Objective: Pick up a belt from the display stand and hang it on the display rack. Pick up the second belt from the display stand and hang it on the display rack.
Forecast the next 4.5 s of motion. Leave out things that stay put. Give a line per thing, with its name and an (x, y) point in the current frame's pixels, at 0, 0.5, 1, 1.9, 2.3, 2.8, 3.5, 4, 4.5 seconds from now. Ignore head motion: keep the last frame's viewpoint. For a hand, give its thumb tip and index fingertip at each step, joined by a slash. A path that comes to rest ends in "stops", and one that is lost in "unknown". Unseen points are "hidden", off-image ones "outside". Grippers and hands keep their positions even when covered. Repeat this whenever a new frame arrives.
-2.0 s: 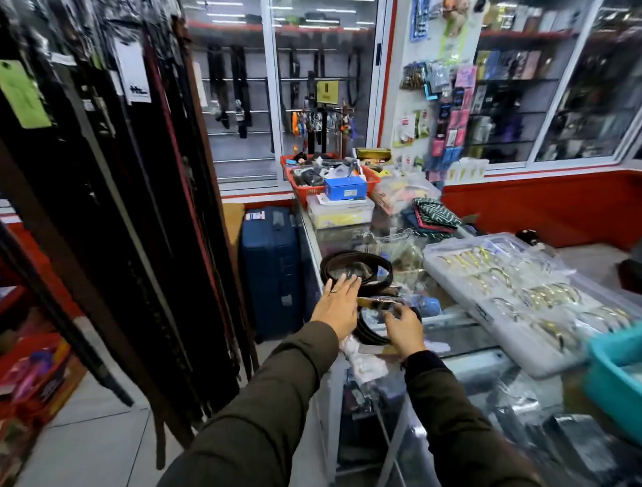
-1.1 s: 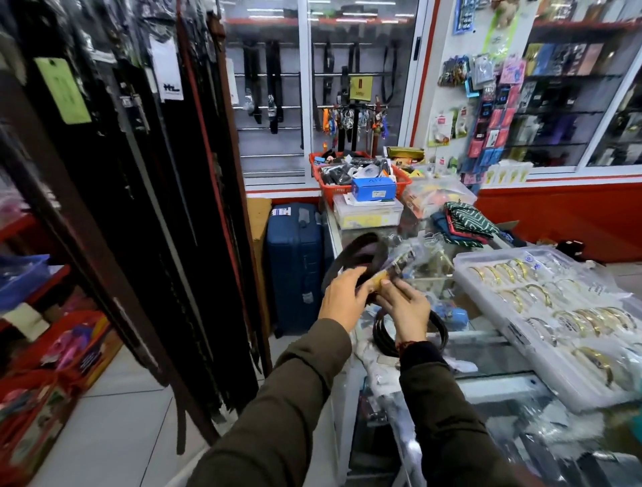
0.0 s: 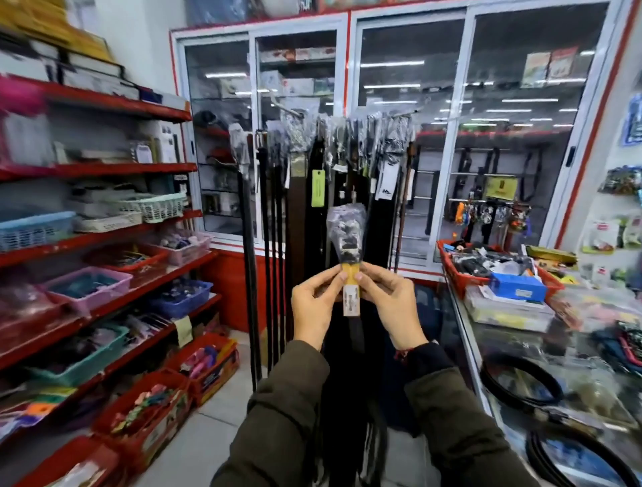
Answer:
dark brown belt with plastic-wrapped buckle and yellow tag: (352, 326) (285, 260) (272, 259) (278, 259) (280, 258) (280, 255) (283, 280) stops
left hand: (344, 277)/(343, 269) (269, 142)/(271, 139) (263, 138)/(268, 138) (271, 149)/(273, 150) (269, 150)/(274, 152) (269, 140)/(271, 143) (300, 218)/(279, 186) (401, 341)/(392, 313) outside/(572, 470)
right hand: (358, 276)/(356, 264) (288, 143)/(289, 139) (277, 139)/(279, 139) (284, 153)/(279, 151) (282, 153)/(279, 149) (283, 142)/(280, 141) (329, 214)/(329, 193) (438, 356)/(457, 336) outside

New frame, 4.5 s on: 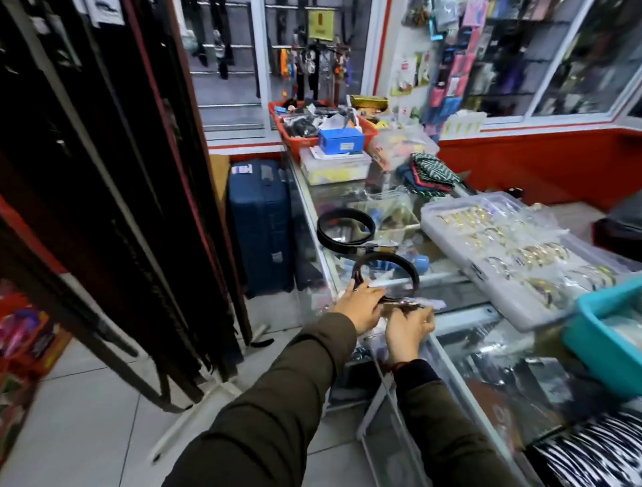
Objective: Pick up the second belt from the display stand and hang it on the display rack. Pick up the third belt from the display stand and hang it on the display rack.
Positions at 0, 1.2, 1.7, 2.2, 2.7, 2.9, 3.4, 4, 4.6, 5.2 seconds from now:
dark belt with silver buckle and yellow tag: (386, 279) (257, 286) (116, 224) outside outside (39, 270) stops
black belt with plastic-wrapped buckle and orange tag: (346, 230) (346, 230) (346, 230) (346, 230) (346, 230) (346, 230) (346, 230) (346, 230) (332, 237) (265, 232)
left hand: (378, 303)/(382, 288) (251, 237)/(249, 229) (50, 113)/(42, 95) outside outside outside (194, 203)/(184, 162) (342, 251)/(348, 230) (345, 248)/(345, 241) (260, 212)/(255, 201)
right hand: (399, 317)/(431, 313) (266, 236)/(264, 223) (80, 127)/(77, 98) outside outside outside (253, 200)/(277, 172) (369, 253)/(364, 254) (354, 254)/(357, 249) (275, 200)/(276, 186)

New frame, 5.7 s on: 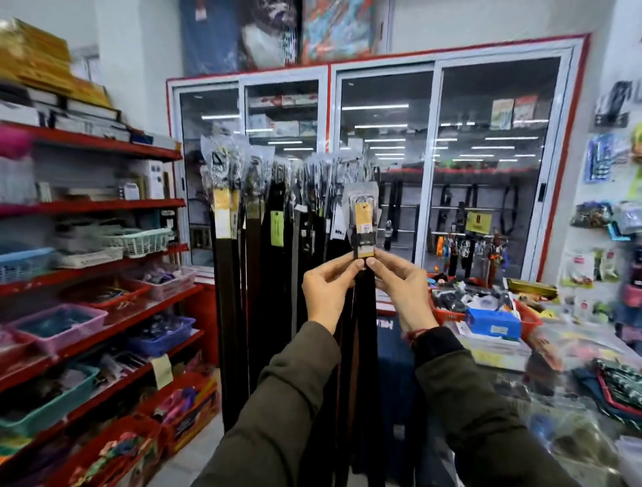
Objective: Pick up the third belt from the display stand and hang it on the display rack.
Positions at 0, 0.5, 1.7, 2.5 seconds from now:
black belt with plastic-wrapped buckle and orange tag: (366, 326) (361, 286) (352, 294) (352, 294)
left hand: (359, 266)/(355, 256) (362, 194)/(361, 194) (351, 213)/(343, 196) (329, 210)/(328, 172)
right hand: (371, 261)/(369, 251) (375, 199)/(374, 195) (375, 214)/(381, 184) (352, 210)/(363, 177)

